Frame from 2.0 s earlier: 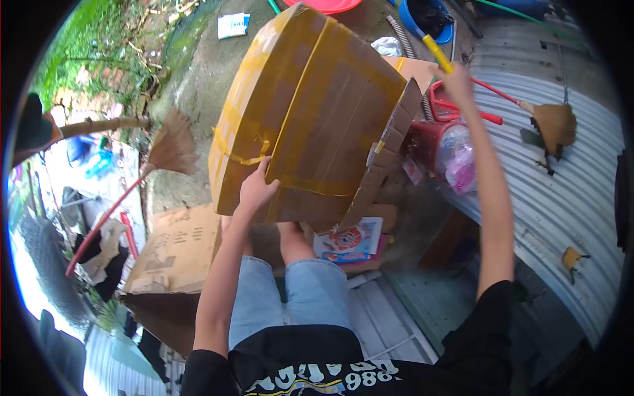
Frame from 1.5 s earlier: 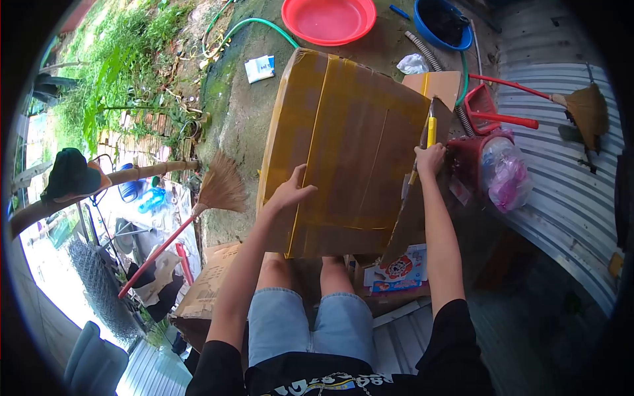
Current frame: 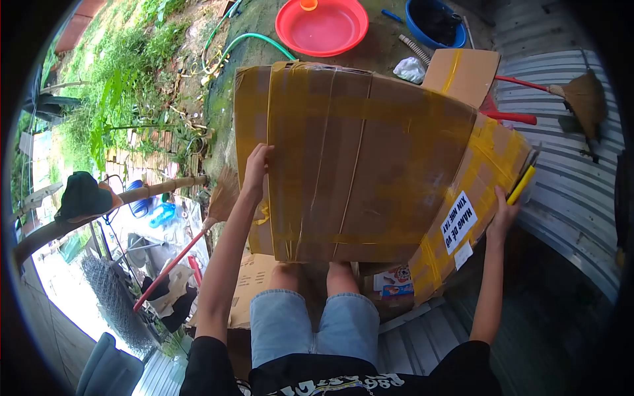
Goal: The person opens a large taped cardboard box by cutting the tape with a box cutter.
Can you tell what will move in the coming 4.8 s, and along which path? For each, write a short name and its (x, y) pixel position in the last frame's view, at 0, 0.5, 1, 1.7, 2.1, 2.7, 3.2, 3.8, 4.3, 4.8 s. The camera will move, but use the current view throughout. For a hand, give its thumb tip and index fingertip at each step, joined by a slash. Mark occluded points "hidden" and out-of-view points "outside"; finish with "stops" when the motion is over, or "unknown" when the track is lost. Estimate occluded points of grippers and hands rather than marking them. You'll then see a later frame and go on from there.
large cardboard box with yellow tape: (362, 168) (352, 141) (324, 149) (319, 153) (323, 162) (321, 162) (322, 192) (281, 220) (248, 240) (250, 243)
yellow box cutter: (522, 183) (442, 289) (338, 219) (329, 201) (411, 214) (361, 157) (337, 218) (333, 234) (229, 224) (220, 219)
left hand: (272, 147)/(276, 148) (265, 185)/(267, 174) (273, 186)/(268, 177) (277, 189)/(270, 179) (278, 194)/(267, 175) (280, 213)/(284, 215) (250, 208)/(237, 210) (256, 251)/(243, 239) (276, 275)/(259, 259) (278, 268)/(271, 261)
right hand: (499, 187)/(506, 180) (431, 279)/(447, 273) (344, 235)/(343, 212) (340, 216)/(331, 191) (420, 225)/(418, 203) (347, 184)/(374, 163) (323, 239)/(348, 225) (327, 228)/(331, 210) (232, 230)/(229, 220) (234, 236)/(229, 232)

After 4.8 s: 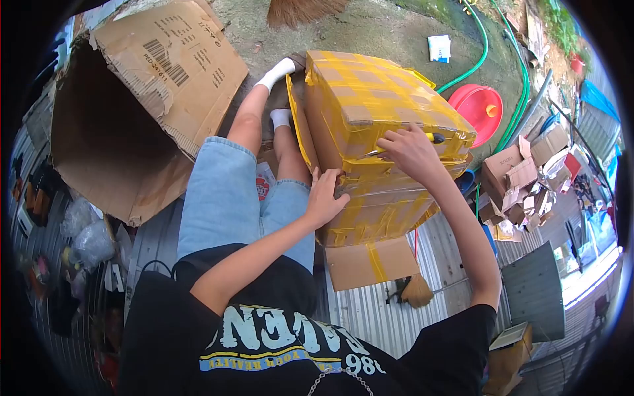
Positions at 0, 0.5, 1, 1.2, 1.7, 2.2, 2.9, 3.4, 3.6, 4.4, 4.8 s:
large cardboard box with yellow tape: (376, 173) (381, 172) (385, 181) (383, 183) (393, 220) (394, 233) (387, 234) (382, 225) (387, 237) (408, 286) (418, 234)
yellow box cutter: (406, 144) (397, 150) (466, 157) (449, 147) (472, 190) (439, 226) (385, 264) (335, 271) (345, 280) (393, 296) (386, 237)
left hand: (345, 195)/(341, 175) (339, 201)/(334, 179) (339, 171)/(340, 154) (358, 177)/(360, 165) (340, 223)/(342, 215) (332, 270)/(355, 261) (401, 211)/(386, 205) (410, 198)/(397, 190) (419, 196)/(406, 186) (423, 319)/(442, 293) (449, 281)/(463, 265)
right hand: (384, 155)/(388, 149) (367, 164)/(369, 167) (450, 162)/(452, 158) (418, 159)/(418, 158) (468, 188)/(473, 186) (439, 227)/(437, 229) (388, 260)/(387, 265) (343, 263)/(341, 261) (350, 274)/(350, 271) (392, 304)/(392, 293) (393, 241)/(392, 232)

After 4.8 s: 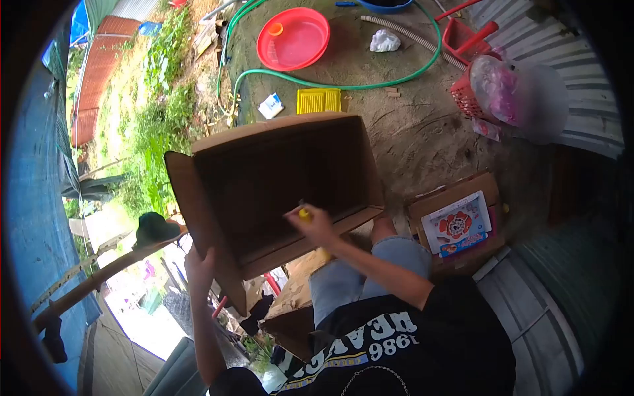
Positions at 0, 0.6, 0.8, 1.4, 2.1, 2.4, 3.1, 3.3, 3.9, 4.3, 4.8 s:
large cardboard box with yellow tape: (277, 193) (251, 206) (221, 214) (130, 312) (250, 184) (387, 42) outside outside outside outside outside
yellow box cutter: (304, 213) (359, 191) (348, 174) (501, 56) (545, 49) hidden hidden hidden hidden (493, 23) (501, 8)
left hand: (212, 246)/(206, 237) (172, 258)/(175, 260) (148, 277)/(149, 274) (96, 333)/(97, 325) (111, 355)/(106, 339) outside unknown
right hand: (293, 216)/(294, 212) (344, 183)/(354, 180) (336, 178)/(348, 173) (375, 43)/(438, 47) (531, 36)/(529, 46) (482, 6)/(478, 11) outside outside outside/(469, 9) (487, 22)/(493, 18) (493, 5)/(498, 5)

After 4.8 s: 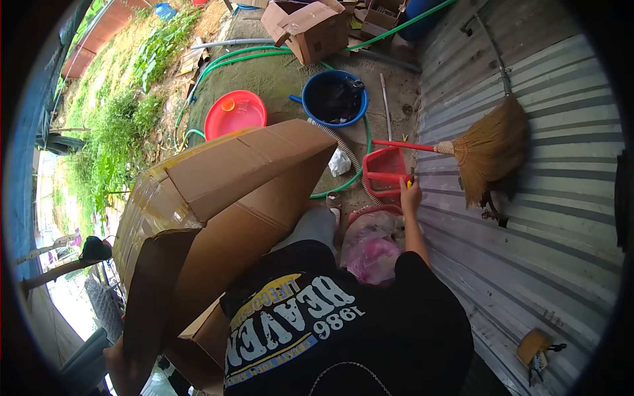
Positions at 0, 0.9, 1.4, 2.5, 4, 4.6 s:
large cardboard box with yellow tape: (218, 218) (229, 216) (205, 224) (215, 365) (185, 370) (163, 284)
yellow box cutter: (410, 182) (408, 244) (318, 226) (305, 349) (263, 343) (220, 335)
red long-handled dustpan: (384, 171) (338, 174) stops
left hand: (137, 342)/(130, 325) (148, 324)/(140, 312) (127, 349)/(119, 333) (119, 382)/(125, 384) unknown
right hand: (401, 179)/(411, 177) (414, 228)/(417, 230) (310, 202)/(314, 207) (330, 349)/(325, 349) (250, 344)/(255, 339) (207, 332)/(219, 333)

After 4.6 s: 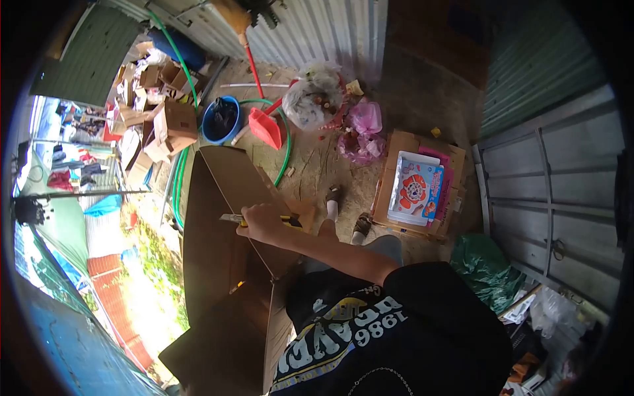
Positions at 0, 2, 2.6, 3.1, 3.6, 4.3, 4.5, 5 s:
large cardboard box with yellow tape: (228, 277) (236, 218) (242, 232) (245, 234) (244, 232) (241, 228) stops
yellow box cutter: (253, 220) (384, 139) (382, 74) (315, 59) (311, 111) (314, 97) (339, 74) (411, 107)
pink plastic bag: (360, 147) (351, 138) (346, 101) (299, 69) (315, 82) stops
left hand: (163, 369)/(154, 370) (250, 269)/(247, 274) (261, 295)/(257, 295) (266, 291)/(263, 291) (259, 283)/(254, 284) (254, 278)/(250, 279) stops
right hand: (239, 228)/(250, 220) (373, 148)/(373, 145) (365, 88)/(353, 81) (314, 61)/(314, 53) (313, 112)/(312, 107) (313, 98)/(312, 93) (336, 76)/(336, 69) (407, 109)/(411, 103)

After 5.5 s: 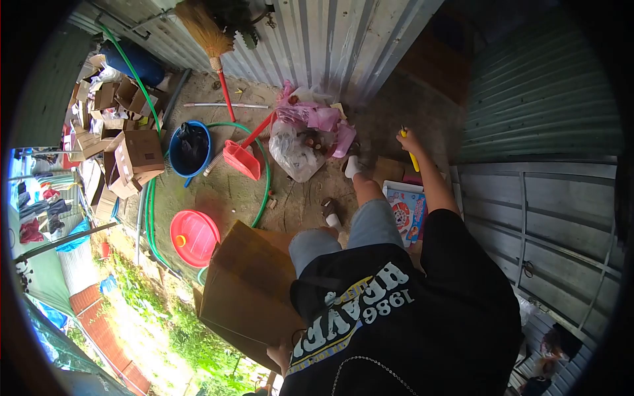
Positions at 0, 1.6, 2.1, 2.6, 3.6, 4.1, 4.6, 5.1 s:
large cardboard box with yellow tape: (250, 292) (194, 393) outside outside (443, 363) (419, 348) (385, 346) (379, 353)
right hand: (396, 138)/(401, 132) outside unknown

